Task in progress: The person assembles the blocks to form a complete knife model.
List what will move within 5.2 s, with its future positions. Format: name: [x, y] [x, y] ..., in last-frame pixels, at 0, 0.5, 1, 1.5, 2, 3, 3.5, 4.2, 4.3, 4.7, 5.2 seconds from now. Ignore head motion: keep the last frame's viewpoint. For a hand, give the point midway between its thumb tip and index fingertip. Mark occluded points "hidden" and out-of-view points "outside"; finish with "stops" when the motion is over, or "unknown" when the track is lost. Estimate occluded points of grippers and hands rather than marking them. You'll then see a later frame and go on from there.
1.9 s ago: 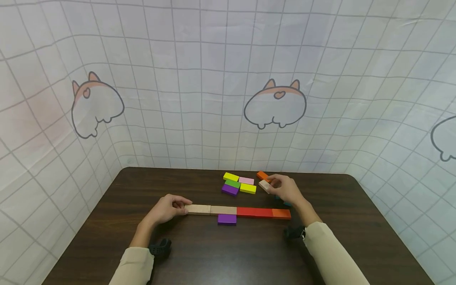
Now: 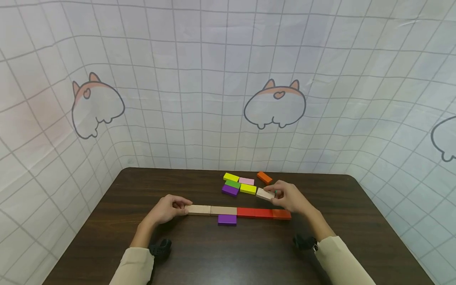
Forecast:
short natural wood block: [265, 195] [261, 213] [254, 224] [254, 226] [254, 226] [248, 221] stops
right hand: [266, 193] [262, 210] [255, 220] [255, 221] [257, 223] [250, 218] [248, 218] [248, 218] [248, 217] [258, 199] [267, 181]

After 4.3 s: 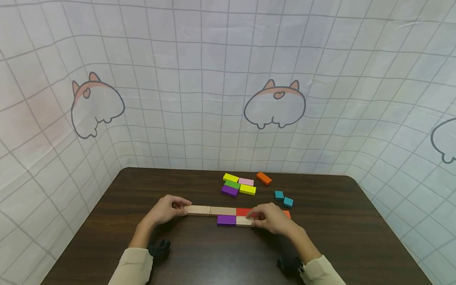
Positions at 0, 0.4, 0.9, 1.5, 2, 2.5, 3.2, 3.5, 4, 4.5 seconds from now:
orange block: [264, 179] [264, 179] [264, 179] [264, 179] [264, 178] [266, 179] [272, 199] [273, 212] [272, 224] [271, 226]
right hand: [248, 217] [257, 199] [267, 181] [267, 177] [265, 178] [267, 178] [273, 198] [276, 210] [274, 220] [274, 223]

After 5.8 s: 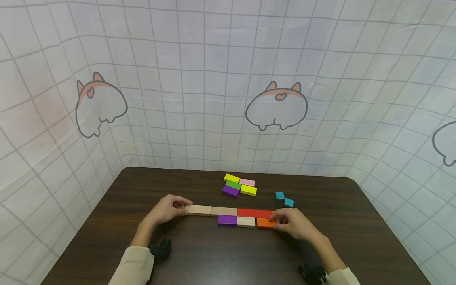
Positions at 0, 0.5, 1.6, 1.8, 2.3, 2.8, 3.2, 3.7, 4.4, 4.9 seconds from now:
yellow block: [249, 190] [249, 190] [249, 190] [249, 190] [249, 190] [248, 190] [249, 190] [251, 192] [248, 222] [243, 233]
right hand: [269, 220] [268, 220] [267, 216] [262, 207] [252, 190] [252, 189] [251, 189] [252, 190] [250, 218] [245, 230]

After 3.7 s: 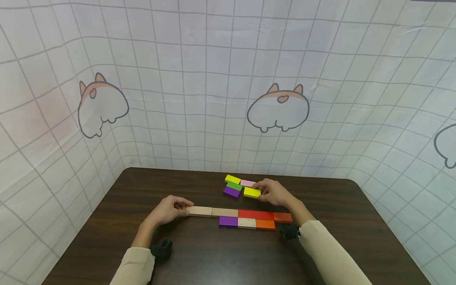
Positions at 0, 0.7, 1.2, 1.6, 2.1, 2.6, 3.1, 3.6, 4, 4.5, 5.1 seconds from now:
yellow block: [252, 193] [250, 223] [244, 235] [240, 235] [239, 235] [233, 233] [230, 231] stops
right hand: [254, 192] [252, 220] [246, 231] [243, 232] [242, 233] [236, 230] [233, 229] [232, 229] [232, 228] [239, 207] [237, 192]

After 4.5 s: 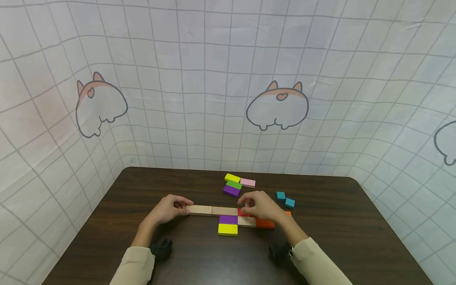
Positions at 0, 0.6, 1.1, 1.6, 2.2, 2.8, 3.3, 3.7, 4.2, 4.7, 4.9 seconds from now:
purple block: [232, 191] [231, 191] [230, 192] [231, 196] [232, 196] [245, 207] [253, 223] [254, 232] stops
right hand: [239, 206] [236, 191] [234, 192] [236, 194] [236, 193] [247, 204] [256, 220] [256, 228] stops

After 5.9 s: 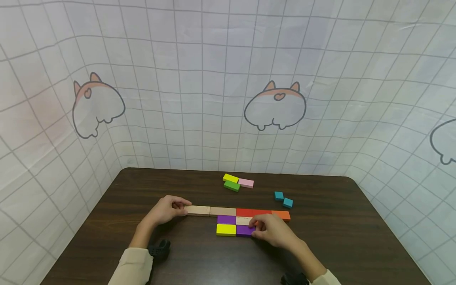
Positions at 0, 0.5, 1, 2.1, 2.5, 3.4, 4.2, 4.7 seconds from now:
right hand: [249, 228] [249, 228] [250, 227] [254, 192] [253, 182] [249, 182] [251, 185] [254, 187]

